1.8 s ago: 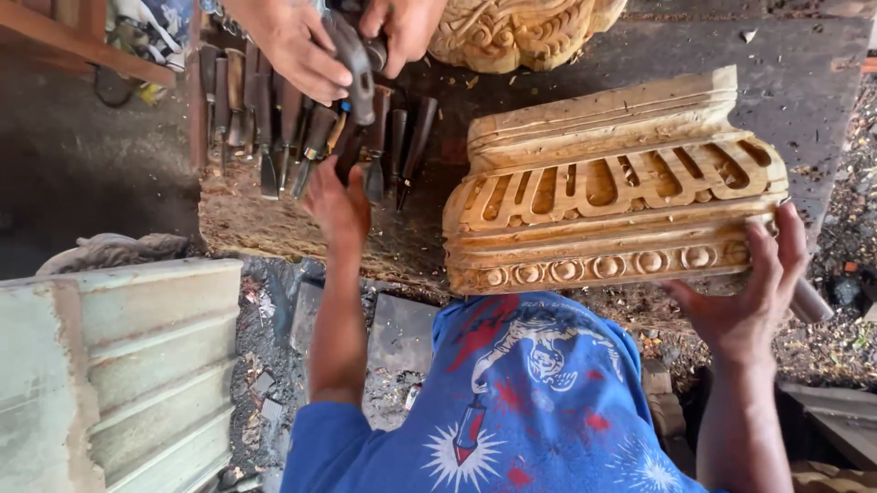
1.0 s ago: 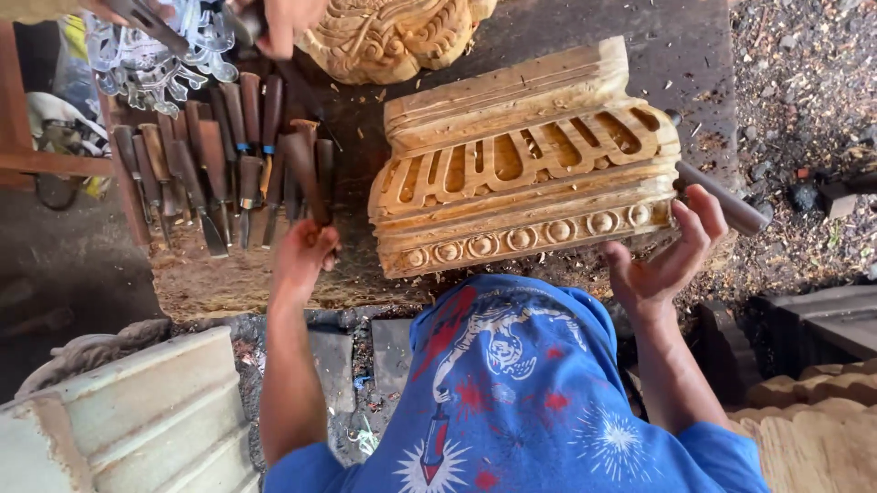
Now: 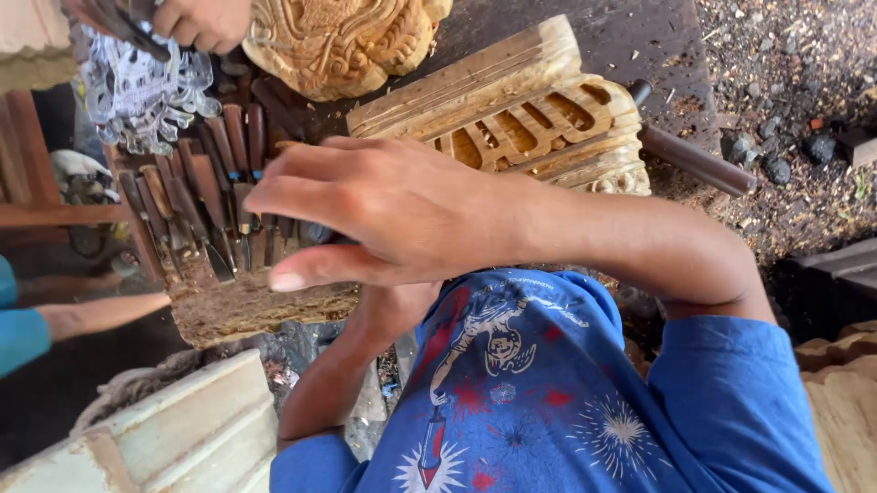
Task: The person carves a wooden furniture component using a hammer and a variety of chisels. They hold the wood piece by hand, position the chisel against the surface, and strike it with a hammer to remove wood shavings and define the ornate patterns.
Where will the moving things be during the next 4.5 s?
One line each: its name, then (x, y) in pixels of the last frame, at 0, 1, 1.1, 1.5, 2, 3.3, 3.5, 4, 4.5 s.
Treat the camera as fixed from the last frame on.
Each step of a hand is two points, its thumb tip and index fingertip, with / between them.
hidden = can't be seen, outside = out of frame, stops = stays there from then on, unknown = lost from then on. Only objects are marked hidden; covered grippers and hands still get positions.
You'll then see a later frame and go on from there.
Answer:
long chisel with thick dark brown handle: (349, 272) (437, 229) hidden hidden hidden hidden (141, 286) (305, 177) (292, 161)
short narrow chisel with black handle: (272, 216) (272, 216) (272, 216) (272, 216) (272, 216) (272, 216) (272, 216) (272, 216) (250, 219)
left hand: (444, 256)/(443, 232) (452, 256)/(436, 242) (448, 259)/(432, 248) (445, 260)/(428, 248) (429, 243)/(408, 229) (410, 234)/(379, 208) (308, 262)/(275, 246) (351, 212)/(332, 198) (268, 238)/(253, 228)
right hand: (309, 291)/(275, 209) (166, 204)/(256, 159) (192, 292)/(265, 217) (165, 450)/(219, 386) (220, 424)/(300, 351) (191, 429)/(185, 327) (467, 193)/(455, 150) (551, 204)/(547, 159) (564, 203)/(574, 149)

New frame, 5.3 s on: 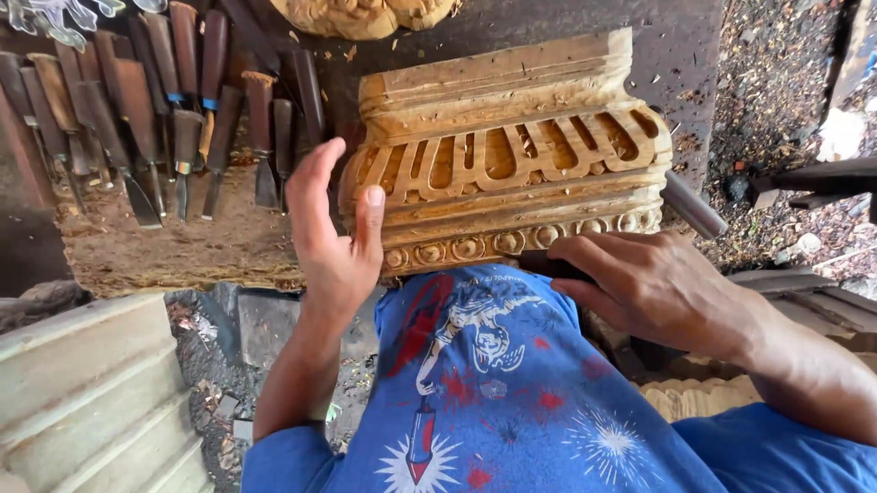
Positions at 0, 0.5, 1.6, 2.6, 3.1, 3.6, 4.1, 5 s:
carved wooden furniture block with slots and beads: (504, 162) (506, 171) (508, 163) (507, 164) (498, 171) (520, 181) (501, 170) (535, 163)
long chisel with thick dark brown handle: (310, 100) (310, 100) (310, 100) (310, 100) (310, 100) hidden hidden (277, 160)
short narrow chisel with black handle: (551, 266) (537, 260) (545, 261) (544, 250) (572, 225) (566, 358) (216, 167) (235, 170)
left hand: (378, 193)/(345, 150) (367, 207)/(344, 172) (363, 201)/(335, 168) (361, 201)/(333, 167) (352, 207)/(322, 176) (586, 388)/(585, 288) (230, 188)/(199, 163) (304, 195)/(287, 173)
right hand: (559, 293)/(556, 251) (553, 284)/(545, 257) (549, 284)/(539, 252) (538, 272)/(527, 246) (588, 226)/(575, 207) (549, 362)/(541, 313) (615, 248)/(652, 185) (520, 325)/(528, 269)

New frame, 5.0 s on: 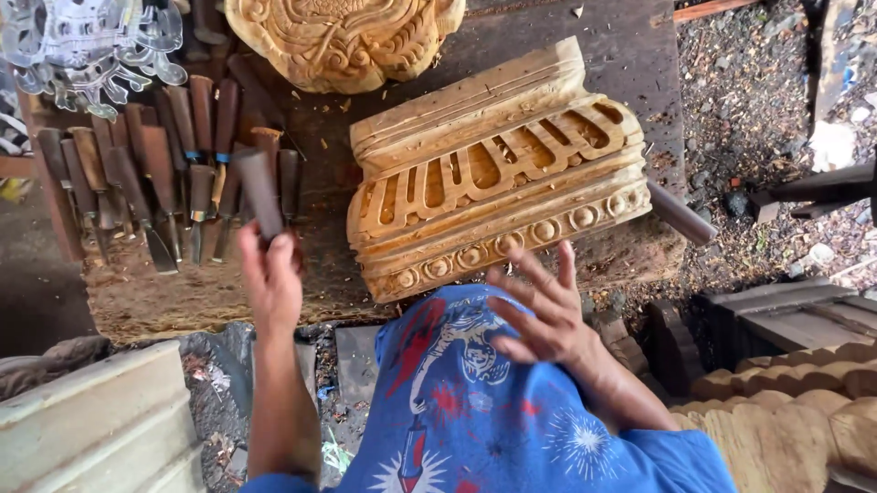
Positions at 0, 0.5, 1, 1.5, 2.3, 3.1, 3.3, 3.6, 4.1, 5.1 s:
long chisel with thick dark brown handle: (263, 200) (562, 365) (562, 396) (556, 388) (542, 382) (545, 380) (570, 386) (456, 175) (552, 415) (509, 413)
left hand: (288, 231)/(273, 212) (555, 397)/(557, 341) (587, 436)/(584, 371) (578, 449)/(582, 373) (555, 421)/(549, 357) (561, 429)/(556, 355) (562, 424)/(542, 336) (488, 197)/(441, 163) (568, 464)/(535, 396) (515, 442)/(507, 383)
right hand: (494, 331)/(496, 279) (698, 408)/(651, 302) (639, 467)/(596, 355) (564, 423)/(551, 369) (548, 399)/(524, 331) outside/(672, 436) (679, 429)/(650, 352) (664, 391)/(639, 325) outside/(534, 419) (486, 474)/(480, 400)

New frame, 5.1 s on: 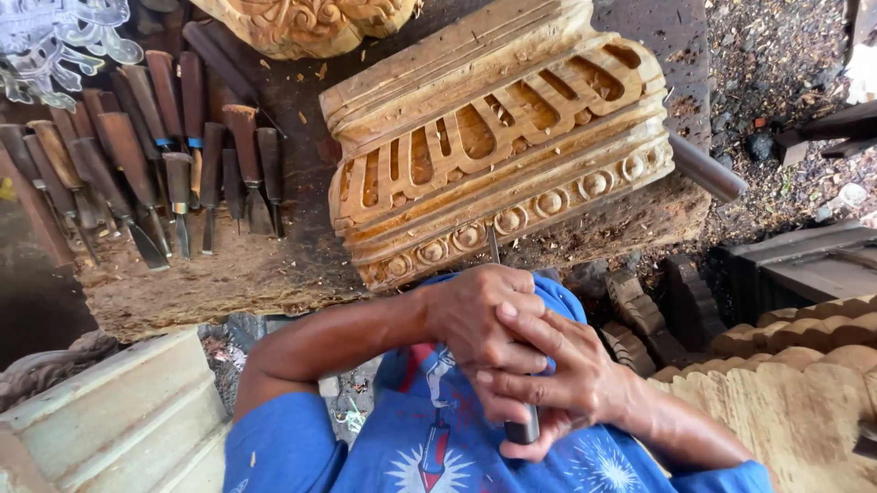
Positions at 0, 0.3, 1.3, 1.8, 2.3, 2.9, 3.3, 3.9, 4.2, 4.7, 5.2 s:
carved wooden furniture block with slots and beads: (496, 142) (496, 142) (496, 142) (496, 142) (496, 142) (496, 142) (496, 142) (496, 142) (459, 149) (457, 121) (450, 109)
long chisel with thick dark brown handle: (517, 397) (518, 398) (575, 386) (577, 378) (552, 387) (532, 405) (520, 402) (172, 127) (275, 153) (268, 144) (268, 144)
fine-tipped chisel with dark purplish handle: (219, 62) (219, 62) (219, 62) (219, 62) (219, 62) (219, 62) (219, 62) (219, 62) (219, 62) (175, 33) (78, 22)
left hand: (527, 418)/(517, 357) (532, 420)/(513, 361) (582, 393)/(553, 348) (593, 379)/(553, 339) (557, 405)/(530, 351) (543, 425)/(533, 364) (533, 415)/(522, 358) (182, 155)/(154, 137) (290, 169)/(266, 155) (213, 53)/(165, 28) (121, 58)/(99, 45)
right hand: (498, 449)/(489, 375) (503, 450)/(491, 379) (574, 438)/(538, 373) (575, 424)/(536, 364) (548, 449)/(517, 381) (517, 457)/(504, 383) (505, 453)/(487, 369) (554, 233)/(668, 173) (528, 202)/(627, 151) (518, 202)/(617, 170) (542, 203)/(578, 178)

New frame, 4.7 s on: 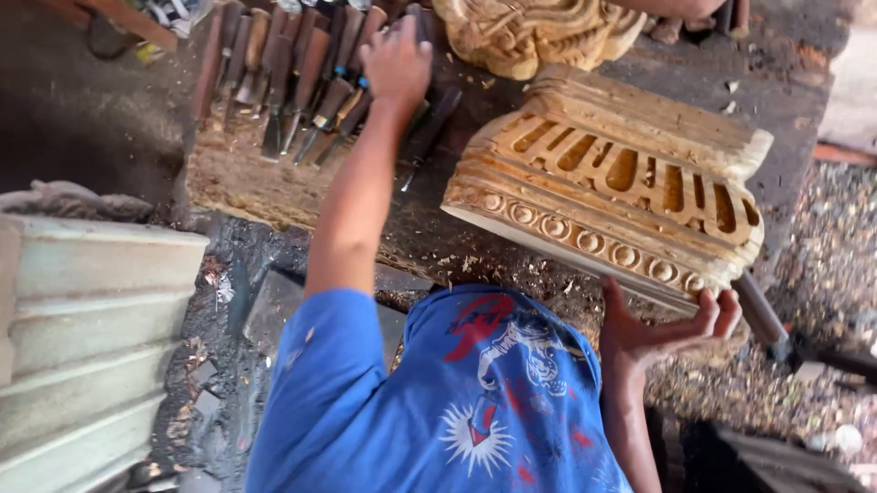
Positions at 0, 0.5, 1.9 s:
fine-tipped chisel with dark purplish handle: (415, 27) outside (578, 373)
left hand: (427, 53)/(409, 20) (372, 23)/(362, 7) (561, 350)/(579, 338)
right hand: (611, 276)/(712, 290) (636, 284)/(680, 279) (563, 383)/(597, 355)

